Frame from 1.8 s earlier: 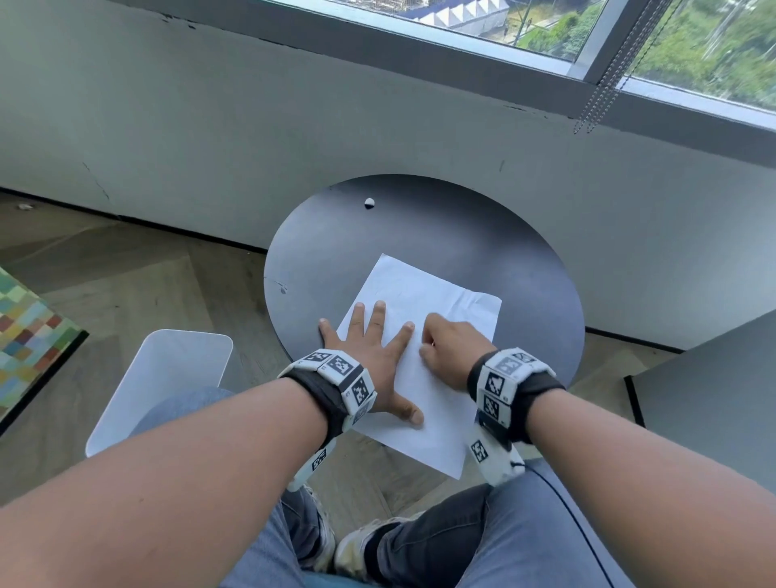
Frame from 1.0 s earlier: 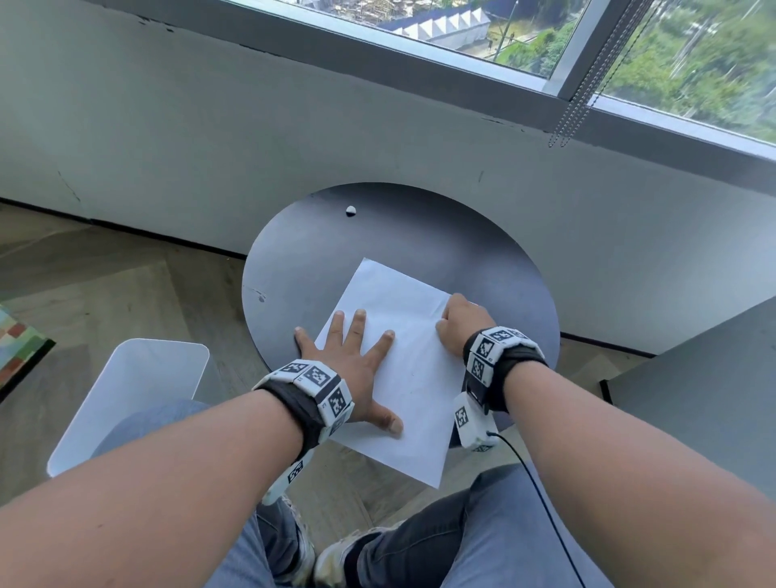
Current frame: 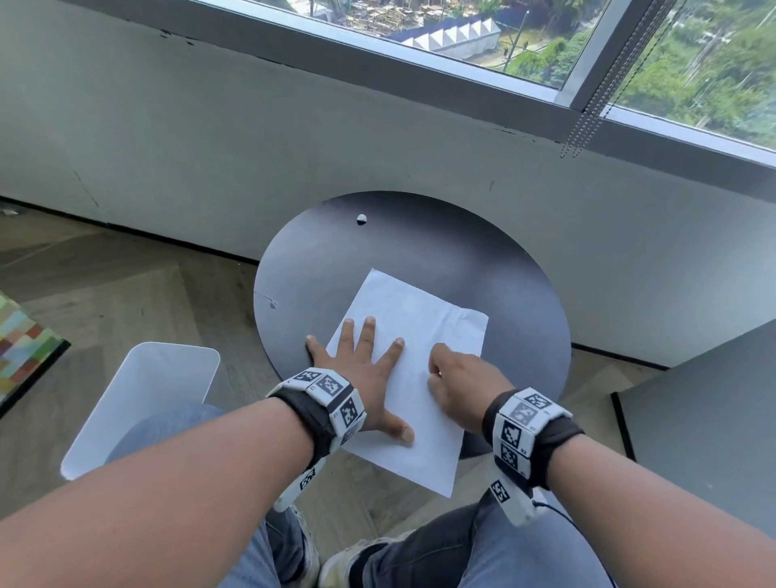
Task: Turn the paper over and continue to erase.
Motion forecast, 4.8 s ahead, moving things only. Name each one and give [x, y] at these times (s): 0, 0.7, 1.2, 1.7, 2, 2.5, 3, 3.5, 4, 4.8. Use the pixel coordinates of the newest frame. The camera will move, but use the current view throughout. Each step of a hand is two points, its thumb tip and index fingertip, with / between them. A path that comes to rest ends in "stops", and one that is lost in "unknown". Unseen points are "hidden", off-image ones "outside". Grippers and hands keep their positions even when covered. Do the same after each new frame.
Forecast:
left hand: [419, 436]/[398, 336] [419, 405]/[388, 339] [395, 418]/[379, 325] [394, 430]/[381, 325] [395, 429]/[380, 324] [393, 430]/[380, 326] [395, 429]/[380, 325] [395, 430]/[380, 326] [399, 421]/[375, 323] [394, 405]/[365, 310]
right hand: [434, 377]/[439, 375] [411, 354]/[414, 355] [400, 331]/[400, 331] [400, 378]/[402, 380] [399, 341]/[400, 341] [392, 344]/[394, 343] [394, 346]/[397, 345] [390, 384]/[393, 384] [393, 317]/[395, 317] [385, 307]/[389, 307]

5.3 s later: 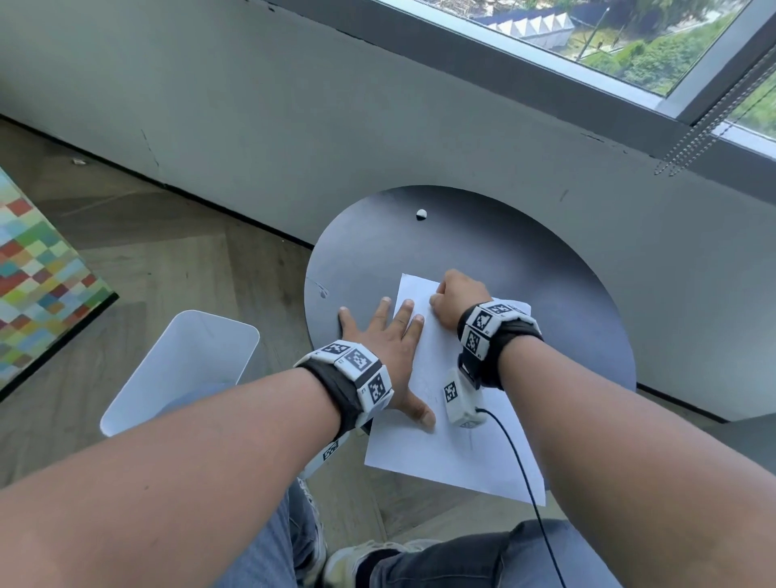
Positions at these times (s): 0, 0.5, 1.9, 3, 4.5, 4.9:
right hand: [436, 296]/[440, 296] [435, 332]/[439, 334] [444, 408]/[449, 409] [432, 365]/[437, 365] [428, 332]/[436, 333] [430, 410]/[436, 412]

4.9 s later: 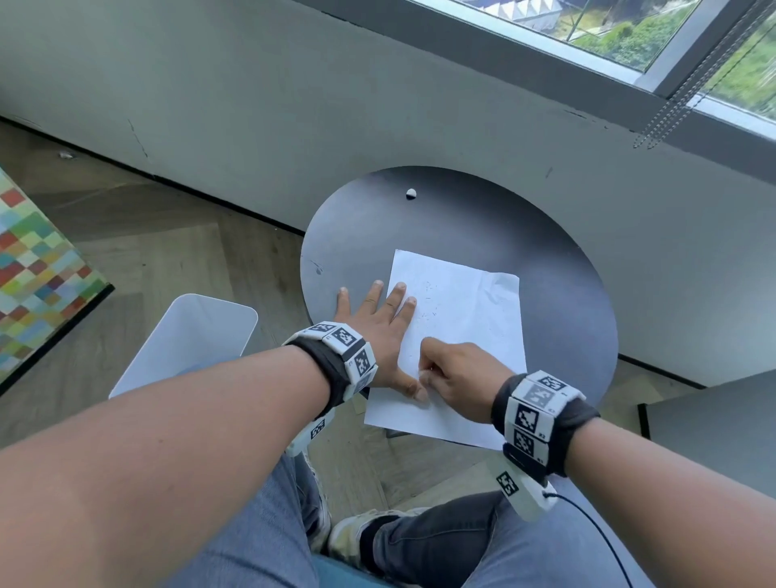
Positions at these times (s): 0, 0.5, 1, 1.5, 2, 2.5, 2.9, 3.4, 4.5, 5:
white sheet of paper: [453, 347] [454, 339] [455, 339] [460, 339] [464, 341] [459, 338] [462, 345] [461, 340] [461, 340] [457, 317]
small white eraser: hidden hidden [436, 327] [451, 367] [449, 349] [440, 368] [432, 383] [428, 351] [430, 371] [424, 359]
left hand: [433, 397]/[408, 296] [429, 393]/[410, 306] [422, 402]/[413, 310] [446, 399]/[428, 310] [436, 398]/[434, 306] [439, 394]/[421, 300] [438, 399]/[407, 307] [438, 399]/[407, 306] [433, 403]/[409, 314] [437, 381]/[404, 311]
right hand: [424, 372]/[429, 374] [426, 300]/[435, 295] [437, 318]/[438, 310] [451, 365]/[452, 360] [451, 345]/[451, 339] [450, 322]/[452, 318] [435, 378]/[437, 372] [431, 341]/[433, 339] [432, 365]/[434, 361] [430, 354]/[430, 352]

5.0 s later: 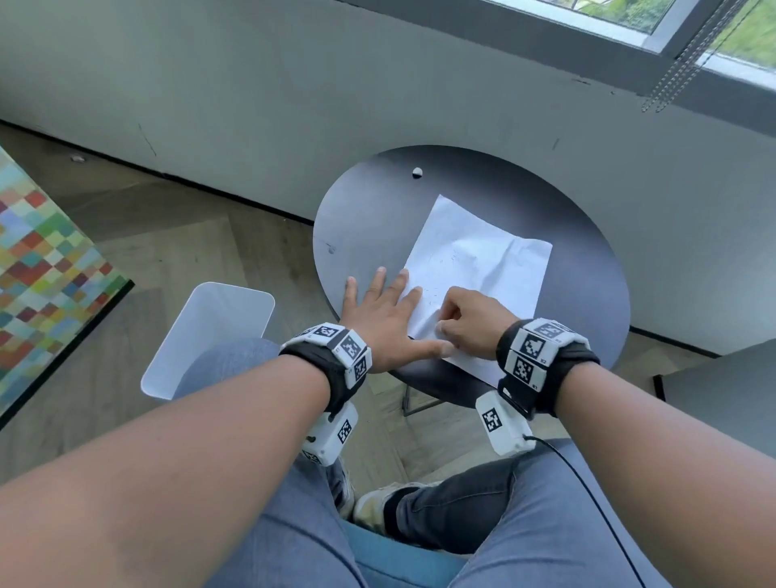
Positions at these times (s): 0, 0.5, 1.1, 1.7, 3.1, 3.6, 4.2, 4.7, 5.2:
white sheet of paper: [469, 289] [477, 305] [476, 303] [475, 302] [475, 302] [475, 302] [475, 304] [472, 298] [473, 297]
left hand: [452, 349]/[417, 286] [451, 359]/[418, 285] [451, 360]/[417, 285] [450, 359]/[417, 283] [451, 360]/[413, 282] [450, 358]/[414, 282] [439, 354]/[415, 309] [420, 363]/[421, 292] [420, 366]/[424, 295]
right hand: [444, 325]/[444, 323] [445, 333]/[447, 331] [437, 332]/[440, 328] [435, 313]/[437, 310] [424, 305]/[427, 305] [433, 304]/[436, 301] [475, 317]/[478, 315] [437, 317]/[439, 315] [449, 314]/[448, 314]

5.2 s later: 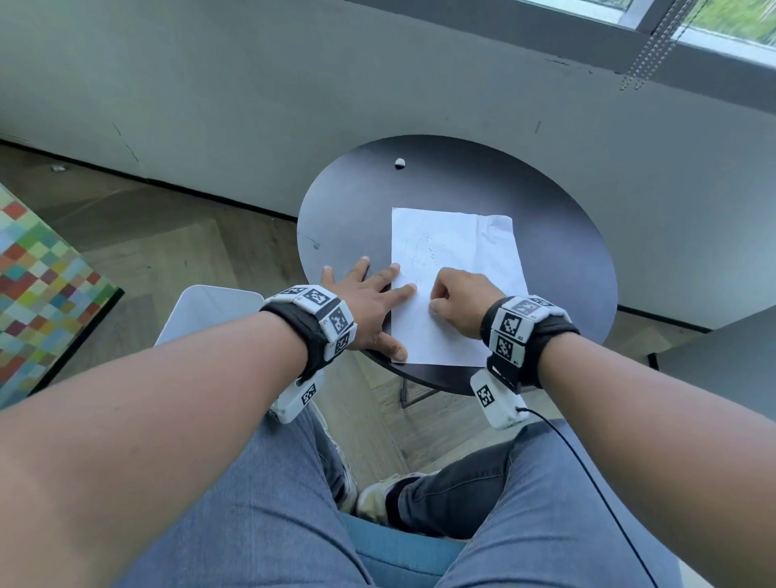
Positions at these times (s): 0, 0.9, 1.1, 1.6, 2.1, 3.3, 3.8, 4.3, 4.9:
white sheet of paper: [458, 284] [459, 293] [442, 279] stops
left hand: [409, 356]/[411, 285] [412, 360]/[397, 276] [411, 360]/[399, 275] [409, 357]/[400, 272] [410, 358]/[391, 270] [412, 357]/[388, 269] [410, 360]/[389, 269] [411, 358]/[389, 268] [409, 375]/[395, 280]
right hand: [436, 303]/[434, 302] [413, 332]/[415, 334] [417, 297]/[425, 297] [404, 333]/[407, 332] [407, 306]/[411, 305] [400, 292]/[406, 292] [404, 276]/[409, 274] [400, 289]/[404, 289] [448, 319]/[451, 323]

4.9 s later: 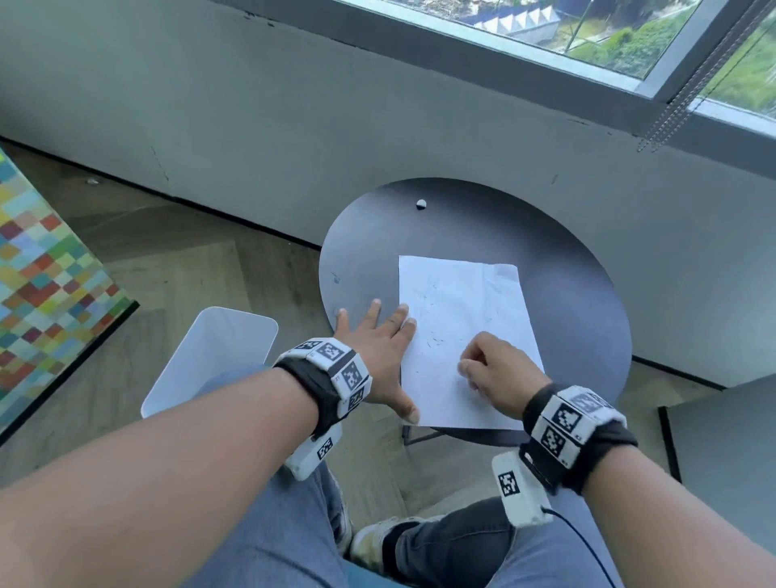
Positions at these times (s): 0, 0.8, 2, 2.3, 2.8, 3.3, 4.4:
white sheet of paper: [468, 339] [498, 370] [492, 373] [492, 373] [492, 373] [492, 373] [492, 379]
left hand: [422, 418]/[412, 319] [440, 402]/[426, 318] [442, 402]/[427, 315] [441, 406]/[428, 314] [441, 406]/[429, 314] [441, 410]/[426, 311] [449, 371]/[425, 331]
right hand: [463, 363]/[466, 368] [437, 344]/[440, 345] [437, 364]/[438, 365] [450, 315]/[453, 316] [445, 332]/[448, 330] [444, 357]/[446, 357] [488, 325]/[486, 323]

